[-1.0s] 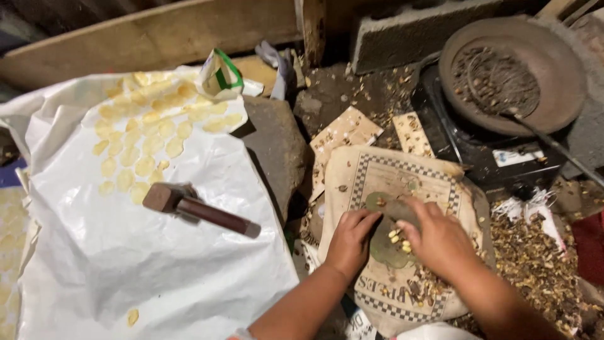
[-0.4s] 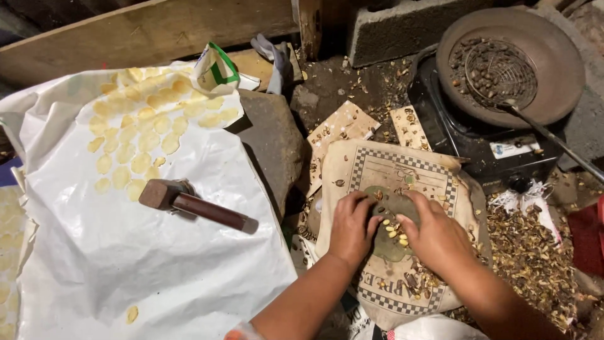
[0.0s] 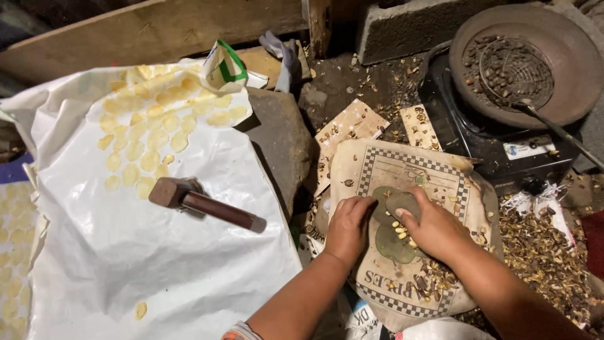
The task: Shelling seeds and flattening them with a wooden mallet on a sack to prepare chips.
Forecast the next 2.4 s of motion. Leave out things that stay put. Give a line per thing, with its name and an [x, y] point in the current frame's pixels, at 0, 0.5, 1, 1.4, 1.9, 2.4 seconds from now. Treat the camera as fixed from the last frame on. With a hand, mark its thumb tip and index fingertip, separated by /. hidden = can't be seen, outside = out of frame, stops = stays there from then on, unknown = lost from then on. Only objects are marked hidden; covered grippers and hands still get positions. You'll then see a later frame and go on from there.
smooth grey oval stone: [403, 206] [378, 203] [391, 197] [386, 202] [440, 201] [438, 202]
left hand: [367, 216]/[372, 201] [384, 241]/[353, 197] [387, 238]/[362, 194] [389, 241]/[360, 196] [376, 216]/[377, 202] [360, 196]/[363, 196]
right hand: [398, 213]/[407, 191] [382, 217]/[387, 189] [387, 203]/[399, 180] [387, 216]/[387, 189] [429, 223]/[428, 187] [392, 218]/[399, 216]

